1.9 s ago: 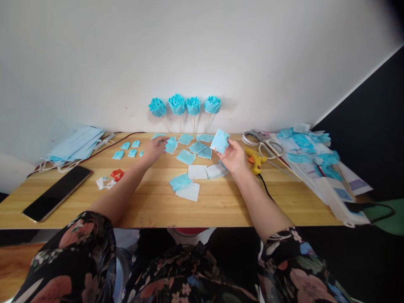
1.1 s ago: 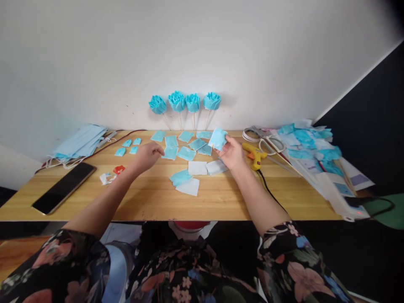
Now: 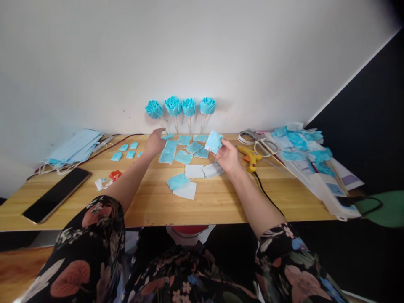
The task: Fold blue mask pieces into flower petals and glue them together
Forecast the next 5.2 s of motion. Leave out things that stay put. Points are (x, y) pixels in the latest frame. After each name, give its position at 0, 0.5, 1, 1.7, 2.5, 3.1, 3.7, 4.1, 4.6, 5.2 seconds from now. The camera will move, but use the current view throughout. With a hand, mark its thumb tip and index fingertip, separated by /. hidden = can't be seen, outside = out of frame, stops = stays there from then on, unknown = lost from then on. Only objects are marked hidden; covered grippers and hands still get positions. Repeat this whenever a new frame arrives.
blue and white mask piece (petal): (214, 142) (204, 147) (199, 146) (197, 146) (198, 149) (195, 146) stops
left hand: (162, 140)/(166, 129) (196, 145)/(198, 145) (196, 141)/(193, 147) (192, 144)/(191, 146) (193, 143)/(192, 149) (192, 142)/(196, 146) (189, 145)/(189, 140) (191, 146)/(191, 141) (193, 147)/(195, 143) (196, 148)/(197, 144)
right hand: (220, 138)/(223, 139) (209, 141)/(210, 145) (208, 140)/(203, 149) (206, 144)/(203, 151) (205, 145)/(203, 149) (198, 153)/(194, 151) (206, 150)/(199, 146) (200, 152)/(198, 152) (201, 150)/(202, 152) (202, 149)/(202, 152)

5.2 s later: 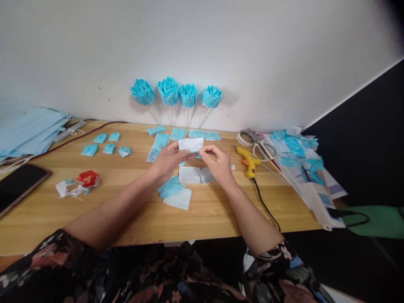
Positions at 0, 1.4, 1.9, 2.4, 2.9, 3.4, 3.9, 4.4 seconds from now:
blue and white mask piece (petal): (191, 146) (195, 144) (195, 146) (195, 144) (194, 146) (202, 168) (203, 165) (202, 165)
left hand: (194, 150)/(195, 143) (197, 153)/(194, 156) (194, 151)/(191, 156) (192, 145)/(190, 153) (193, 149)/(190, 156) (196, 167)/(192, 174) (201, 166)/(193, 171) (202, 166)/(193, 169)
right hand: (201, 151)/(200, 153) (200, 152)/(197, 147) (197, 154)/(194, 148) (196, 154)/(195, 148) (198, 152)/(195, 145) (195, 158)/(192, 146) (200, 153)/(198, 143) (198, 154)/(197, 142)

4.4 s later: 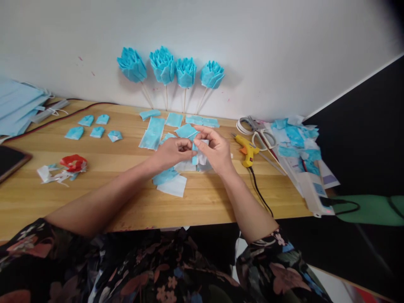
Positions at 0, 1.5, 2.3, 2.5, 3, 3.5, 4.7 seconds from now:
blue and white mask piece (petal): (199, 151) (192, 133) (178, 139) stops
left hand: (198, 153)/(189, 155) (191, 135)/(180, 141) (178, 140)/(168, 149) (179, 142)/(170, 149) (178, 142)/(169, 150) (179, 143)/(169, 150) (179, 145)/(172, 148)
right hand: (194, 139)/(194, 127) (219, 150)/(219, 134) (181, 153)/(176, 156) (182, 153)/(178, 155) (181, 155)/(176, 155) (182, 153)/(178, 155) (182, 150)/(183, 149)

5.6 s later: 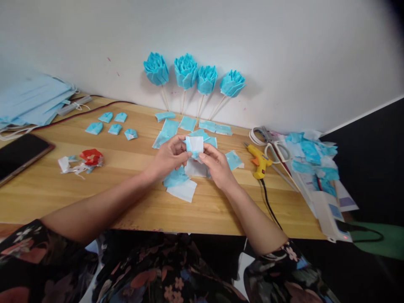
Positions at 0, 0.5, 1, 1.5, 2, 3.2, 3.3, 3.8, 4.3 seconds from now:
blue and white mask piece (petal): (194, 146) (201, 149) (199, 150) (200, 151) (198, 160) (193, 153) (193, 153) (191, 157) (192, 157)
left hand: (195, 155)/(192, 142) (195, 150)/(193, 145) (197, 154)/(189, 158) (196, 152)/(191, 158) (198, 159)/(190, 166) (196, 153)/(193, 156) stops
right hand: (198, 154)/(193, 148) (197, 155)/(198, 149) (197, 156)/(196, 148) (196, 155)/(196, 148) (199, 153)/(197, 150) (204, 154)/(193, 153) (205, 154)/(193, 153) (200, 156)/(192, 157) (197, 154)/(196, 160)

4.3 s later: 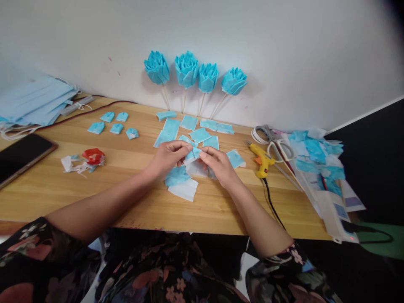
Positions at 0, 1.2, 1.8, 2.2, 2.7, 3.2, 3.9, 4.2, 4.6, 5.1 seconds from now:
blue and white mask piece (petal): (193, 156) (197, 157) (193, 148) (195, 145) (198, 147) (198, 148) (196, 153) (193, 147) stops
right hand: (198, 153)/(197, 159) (200, 154)/(207, 161) (193, 160)/(189, 160) (198, 153)/(199, 154) (199, 152)/(200, 142) (199, 153)/(196, 147) (202, 149)/(201, 152) (198, 159)/(194, 149) (197, 153)/(196, 155) (198, 152)/(199, 153)

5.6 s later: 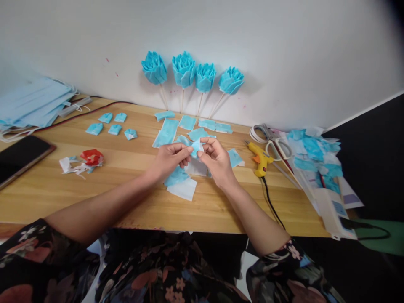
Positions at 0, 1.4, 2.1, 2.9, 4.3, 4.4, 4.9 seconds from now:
blue and white mask piece (petal): (196, 148) (194, 151) (195, 154) (195, 152) (196, 157) (195, 154) (190, 144)
left hand: (196, 148)/(190, 160) (196, 152)/(189, 156) (197, 155)/(190, 157) (198, 156)/(190, 158) (199, 160)/(190, 161) (197, 156)/(189, 158) (190, 147)/(184, 149)
right hand: (198, 152)/(200, 142) (197, 152)/(197, 133) (206, 144)/(202, 132) (198, 153)/(196, 137) (205, 147)/(202, 136) (209, 144)/(205, 133) (255, 132)/(251, 124)

